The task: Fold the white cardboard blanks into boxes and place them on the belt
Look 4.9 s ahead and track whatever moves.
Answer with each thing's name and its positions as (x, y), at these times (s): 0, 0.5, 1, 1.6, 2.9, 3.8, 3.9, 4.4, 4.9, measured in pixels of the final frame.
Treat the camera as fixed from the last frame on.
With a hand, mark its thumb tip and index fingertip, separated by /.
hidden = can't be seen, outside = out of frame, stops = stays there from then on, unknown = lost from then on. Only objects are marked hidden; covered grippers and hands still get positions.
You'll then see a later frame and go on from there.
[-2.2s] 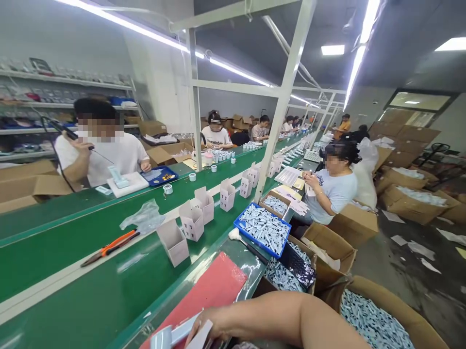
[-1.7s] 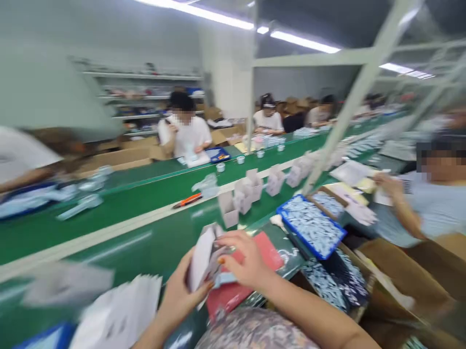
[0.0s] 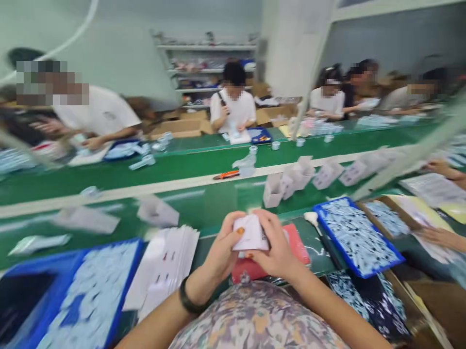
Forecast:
white cardboard box: (250, 234) (239, 245) (236, 229) (239, 194) (266, 184) stops
white cardboard box: hidden hidden hidden hidden (155, 306) (224, 268) (206, 260) (210, 231) (216, 230)
left hand: (242, 230)/(241, 221) (243, 241)/(238, 229) (236, 245)/(227, 211) (231, 209)/(232, 209) (173, 283)/(166, 268) (224, 291)/(227, 254) (220, 265)/(214, 238) (223, 253)/(210, 224) (226, 252)/(223, 228)
right hand: (244, 252)/(254, 212) (241, 258)/(244, 221) (240, 241)/(244, 208) (238, 200)/(248, 193) (200, 274)/(199, 271) (235, 258)/(236, 261) (244, 230)/(239, 235) (232, 229)/(228, 220) (230, 230)/(227, 233)

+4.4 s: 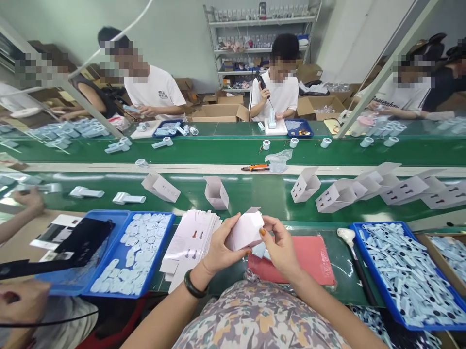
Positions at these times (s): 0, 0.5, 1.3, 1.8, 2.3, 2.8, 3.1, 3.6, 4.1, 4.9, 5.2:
white cardboard box: (245, 231) (257, 236) (253, 244) (259, 244) (275, 216) (297, 187) (296, 186) (301, 185) (314, 189) stops
white cardboard box: hidden hidden hidden hidden hidden hidden hidden hidden hidden (228, 279) (259, 272)
left hand: (249, 248)/(240, 217) (253, 250)/(255, 227) (260, 236)/(257, 224) (266, 240)/(267, 226) (282, 240)/(260, 202) (265, 202)/(261, 199) (270, 205)/(277, 205) (237, 232)/(231, 225) (197, 258)/(196, 247) (229, 263)/(231, 241) (256, 301)/(258, 254)
right hand: (262, 229)/(258, 218) (260, 230)/(256, 232) (256, 253)/(264, 219) (260, 254)/(269, 222) (271, 234)/(273, 211) (289, 228)/(290, 221) (284, 205)/(285, 202) (287, 197)/(308, 194) (262, 225)/(261, 222) (249, 276)/(252, 271) (260, 255)/(260, 259)

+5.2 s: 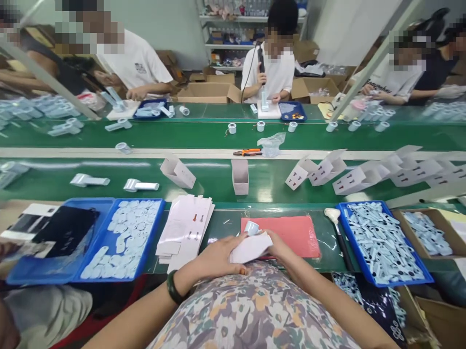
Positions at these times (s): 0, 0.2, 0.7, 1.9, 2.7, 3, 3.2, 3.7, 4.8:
white cardboard box: (250, 248) (246, 229) (253, 215) (276, 220) (294, 221) (325, 221) (335, 207) (298, 180) (315, 171)
left hand: (247, 273)/(249, 233) (249, 246)/(241, 207) (254, 231)/(250, 197) (277, 213)/(275, 199) (293, 238)/(283, 197) (304, 228)/(301, 213) (306, 209)/(301, 206) unknown
right hand: (251, 234)/(251, 238) (270, 213)/(264, 209) (267, 219)/(268, 197) (271, 234)/(286, 199) (293, 235)/(302, 204) (306, 236)/(297, 213) (329, 233)/(342, 207) (300, 189)/(313, 179) (282, 195)/(287, 192)

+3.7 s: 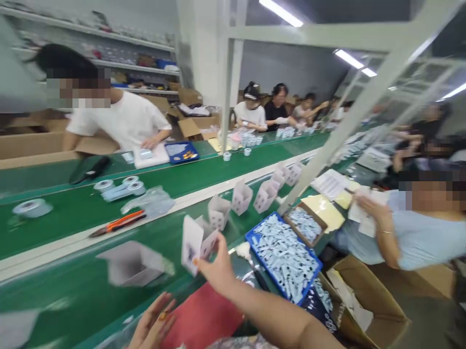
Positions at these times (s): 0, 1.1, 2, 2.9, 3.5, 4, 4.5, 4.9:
white cardboard box: (199, 243) (235, 214) stops
right hand: (197, 260)/(215, 232) (191, 266)/(202, 254) outside outside outside outside/(135, 322) outside outside/(141, 348)

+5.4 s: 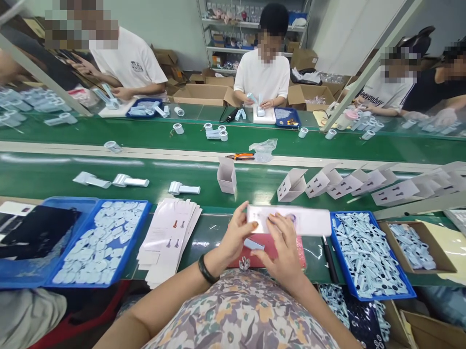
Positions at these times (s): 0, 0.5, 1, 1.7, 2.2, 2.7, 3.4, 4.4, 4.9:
white cardboard box: (285, 220) (271, 182) (263, 177) (293, 181) stops
white cardboard box: hidden hidden (167, 232) (191, 242) (204, 270) (236, 262) (233, 236) (246, 235) (257, 240)
left hand: (257, 225)/(249, 204) (248, 210)/(248, 207) (180, 240)/(171, 225) (189, 266)/(201, 248) (203, 250)/(208, 236) (228, 294)/(235, 247) (237, 262)/(232, 218) (236, 255)/(239, 231) (256, 239)/(259, 222)
right hand: (258, 246)/(265, 224) (261, 200)/(273, 195) (258, 194)/(271, 190) (214, 225)/(213, 220) (229, 269)/(229, 267) (239, 246)/(241, 249) (248, 249)/(241, 245) (243, 259)/(260, 212) (249, 256)/(262, 219)

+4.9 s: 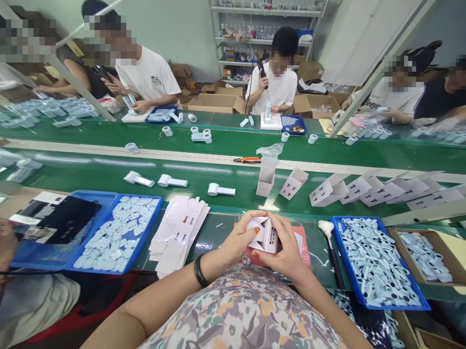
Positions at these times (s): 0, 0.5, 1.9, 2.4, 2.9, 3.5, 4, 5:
white cardboard box: (263, 234) (259, 228) (254, 173) (258, 172) stops
white cardboard box: hidden hidden (177, 227) (181, 231) (203, 254) (220, 235) (244, 243) (252, 240)
left hand: (262, 231)/(264, 217) (241, 224)/(251, 201) (203, 220)/(190, 206) (192, 244)/(200, 231) (204, 235)/(209, 227) (222, 243)/(223, 213) (242, 262)/(241, 222) (249, 233)/(249, 216)
right hand: (255, 248)/(268, 212) (254, 246)/(270, 209) (244, 178)/(259, 172) (208, 214)/(210, 213) (223, 251)/(225, 247) (248, 228)/(249, 214) (255, 237)/(259, 212) (253, 251)/(261, 218)

